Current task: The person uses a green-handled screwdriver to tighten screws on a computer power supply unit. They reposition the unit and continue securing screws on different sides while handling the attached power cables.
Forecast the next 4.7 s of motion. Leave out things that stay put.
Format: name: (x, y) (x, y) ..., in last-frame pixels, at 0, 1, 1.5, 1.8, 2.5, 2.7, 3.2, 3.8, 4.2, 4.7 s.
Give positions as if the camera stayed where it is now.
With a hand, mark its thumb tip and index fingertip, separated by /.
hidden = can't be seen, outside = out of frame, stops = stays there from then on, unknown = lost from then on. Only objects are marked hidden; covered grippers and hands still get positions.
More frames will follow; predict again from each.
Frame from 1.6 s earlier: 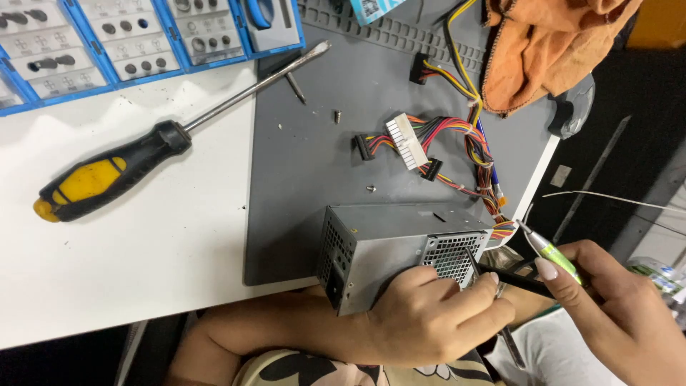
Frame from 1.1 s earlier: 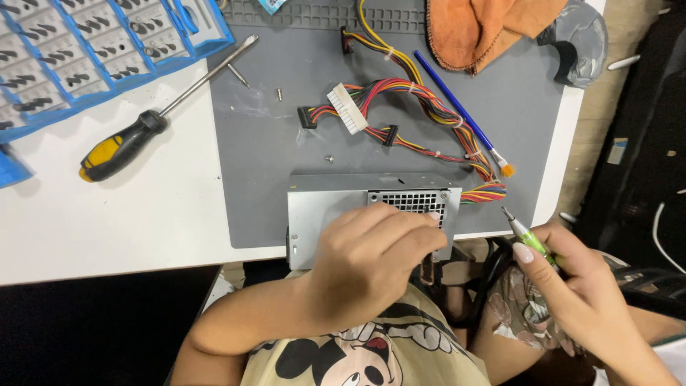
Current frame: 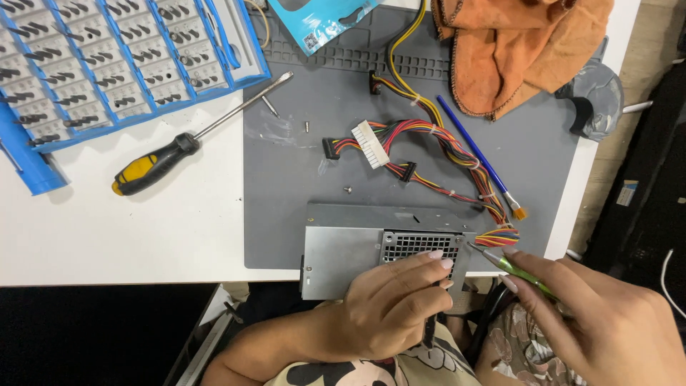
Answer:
green-handled precision screwdriver: (521, 274) (488, 256) (480, 253) (491, 253) (508, 264) (516, 271) (505, 265) (502, 265) (513, 276) (486, 265)
metal tweezers: (431, 324) (428, 322) (423, 316) (421, 313) (414, 305) (413, 310) (408, 306) (407, 303) (406, 301) (403, 307)
grey computer power supply unit with cables: (382, 255) (365, 241) (359, 243) (355, 241) (351, 240) (349, 242) (345, 243) (346, 239) (345, 239) (342, 244)
left hand: (438, 298)/(443, 294) (422, 294)/(438, 290) (419, 287)/(432, 292) (422, 283)/(431, 288) (412, 264)/(417, 281) (409, 270)/(415, 283) (396, 268)/(410, 286) (409, 255)/(401, 278) (409, 259)/(405, 278) (397, 272)/(404, 285)
right hand: (515, 290)/(511, 254) (472, 318)/(502, 242) (519, 276)/(499, 243) (536, 278)/(509, 249) (507, 268)/(497, 277) (518, 279)/(522, 292) (503, 283)/(547, 296) (500, 262)/(501, 313) (510, 259)/(507, 300) (512, 271)/(518, 263)

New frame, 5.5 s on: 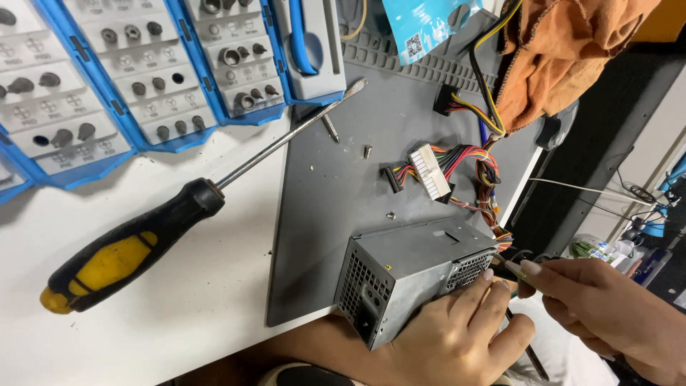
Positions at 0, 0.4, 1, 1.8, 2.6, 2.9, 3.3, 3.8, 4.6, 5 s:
green-handled precision screwdriver: (520, 271) (527, 284) (519, 273) (526, 280) (506, 267) (506, 268) (507, 269) (510, 265) (504, 270) (503, 268)
metal tweezers: (525, 343) (529, 356) (525, 357) (530, 355) (543, 361) (548, 363) (550, 363) (551, 367) stops
grey computer power supply unit with cables: (414, 276) (416, 285) (415, 282) (417, 283) (434, 295) (442, 291) (443, 285) (448, 294) (448, 295) (437, 286)
left hand: (506, 311)/(506, 322) (520, 321)/(512, 329) (508, 323)/(509, 331) (517, 322)/(513, 328) (529, 336)/(534, 333) (537, 334)/(538, 333) (552, 340)/(536, 329) (519, 331)/(537, 334) (542, 345)/(545, 333) (537, 349)/(543, 326)
right hand: (522, 261)/(518, 304) (534, 297)/(528, 298) (541, 283)/(545, 281) (529, 269)/(535, 302) (523, 297)/(528, 289) (510, 275)/(522, 290) (508, 257)/(540, 305) (510, 258)/(514, 292) (543, 283)/(538, 297) (512, 293)/(531, 290)

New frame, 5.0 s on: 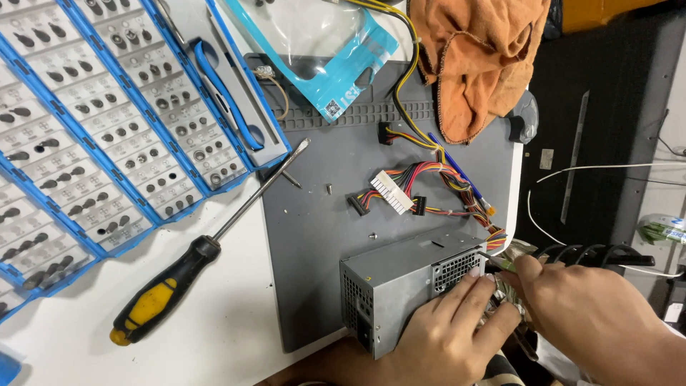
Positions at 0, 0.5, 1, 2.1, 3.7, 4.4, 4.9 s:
green-handled precision screwdriver: (506, 264) (500, 260) (505, 257) (527, 265) (565, 284) (502, 264) (510, 270)
metal tweezers: (521, 341) (517, 338) (515, 337) (566, 341) (483, 276) (471, 273) (477, 278)
grey computer power supply unit with cables: (409, 287) (408, 285) (406, 285) (427, 289) (415, 281) (413, 286) (416, 292)
left hand: (500, 324)/(512, 305) (492, 311)/(503, 308) (513, 310)/(502, 308) (577, 338)/(550, 316) (530, 338)/(522, 342) (499, 315)/(521, 308) (500, 317)/(519, 324)
right hand: (520, 287)/(538, 280) (505, 261)/(520, 298) (499, 253)/(507, 291) (538, 275)/(506, 268) (626, 310)/(565, 299) (546, 305)/(566, 281) (545, 302)/(560, 294)

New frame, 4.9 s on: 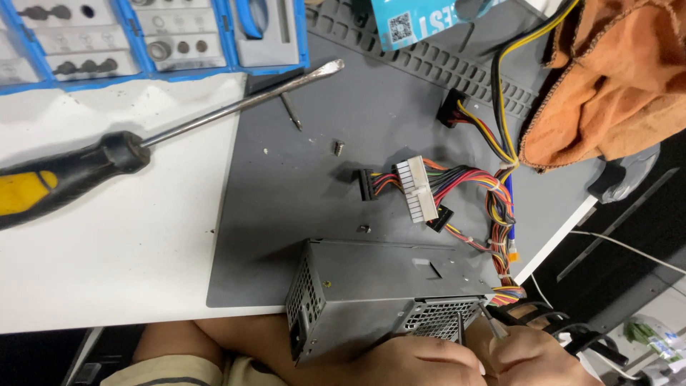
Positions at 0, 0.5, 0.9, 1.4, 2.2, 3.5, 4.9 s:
green-handled precision screwdriver: (498, 331) (503, 331) (510, 331) outside (493, 276) (516, 374) (471, 355)
metal tweezers: (461, 330) (466, 332) (468, 326) outside (284, 345) stops
small silver screw: (339, 148) (339, 148) (339, 148) (339, 148) (353, 141) hidden hidden
grey computer power supply unit with cables: (386, 300) (389, 304) (388, 295) (396, 285) (396, 285) (396, 285) (417, 310)
left hand: outside outside outside outside (373, 192)/(350, 178) (276, 177)/(228, 175) (253, 246)/(244, 253)
right hand: outside/(538, 385) (540, 385)/outside outside outside (490, 277)/(469, 265) (498, 357)/(492, 361) (422, 376)/(479, 312)

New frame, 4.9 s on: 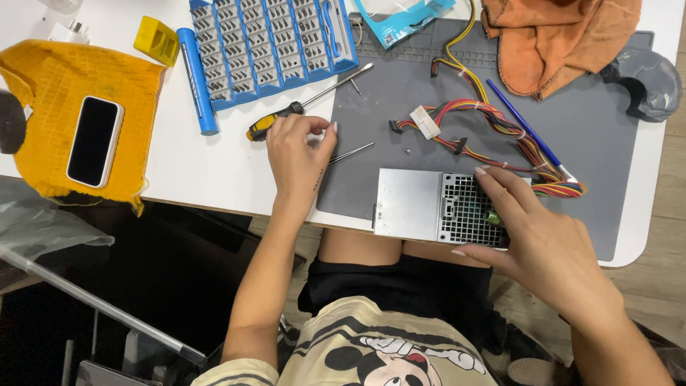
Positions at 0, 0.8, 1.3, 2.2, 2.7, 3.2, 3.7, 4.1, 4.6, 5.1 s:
green-handled precision screwdriver: (495, 219) (494, 222) (491, 226) (495, 228) (496, 231) (573, 296) (540, 264) (529, 264) (513, 254) (510, 257)
left hand: (331, 126)/(328, 132) (444, 230)/(442, 237) (451, 239)/(454, 237) (450, 231)/(457, 226) (420, 215)/(416, 199) (378, 190)/(377, 187) (437, 230)/(432, 233) stops
right hand: (461, 252)/(482, 172) (459, 249)/(482, 177) (458, 246)/(483, 179) (460, 240)/(483, 178) (458, 254)/(483, 183) (634, 307)/(563, 277) (514, 273)/(520, 248) (505, 262)/(515, 249) (489, 254)/(495, 244) (481, 259)/(489, 245)

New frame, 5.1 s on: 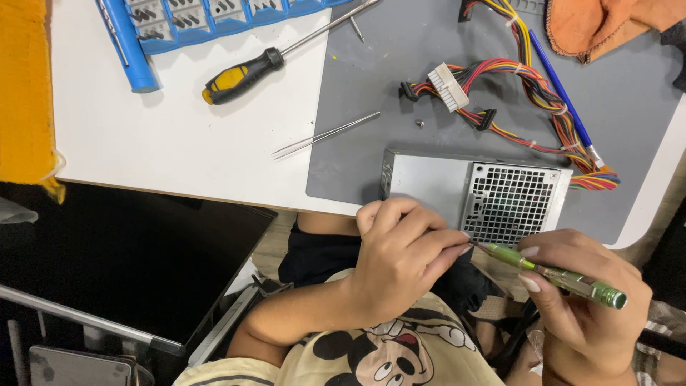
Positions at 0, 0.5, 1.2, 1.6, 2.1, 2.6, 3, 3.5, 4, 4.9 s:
green-handled precision screwdriver: (557, 274) (547, 274) (513, 294) (509, 276) (533, 285) (536, 286) (539, 289) (508, 282) (622, 300) (489, 305)
metal tweezers: (327, 134) (327, 134) (327, 134) (327, 134) (327, 134) (327, 134) (327, 134) (341, 125) (353, 190) (450, 334)
left hand: (468, 236)/(463, 240) (467, 236)/(463, 239) (470, 241)/(472, 241) (484, 287)/(505, 272) (544, 311)/(577, 309) (556, 319)/(580, 319) (548, 310)/(568, 315) (359, 137)/(348, 114) (383, 221)/(387, 205) (480, 315)/(499, 330)
right hand: (521, 274)/(529, 255) (504, 264)/(526, 250) (543, 299)/(495, 284) (478, 282)/(518, 264) (521, 294)/(507, 263) (517, 282)/(502, 265) (524, 291)/(498, 266) (501, 284)/(496, 265) (605, 308)/(587, 286) (478, 343)/(493, 286)

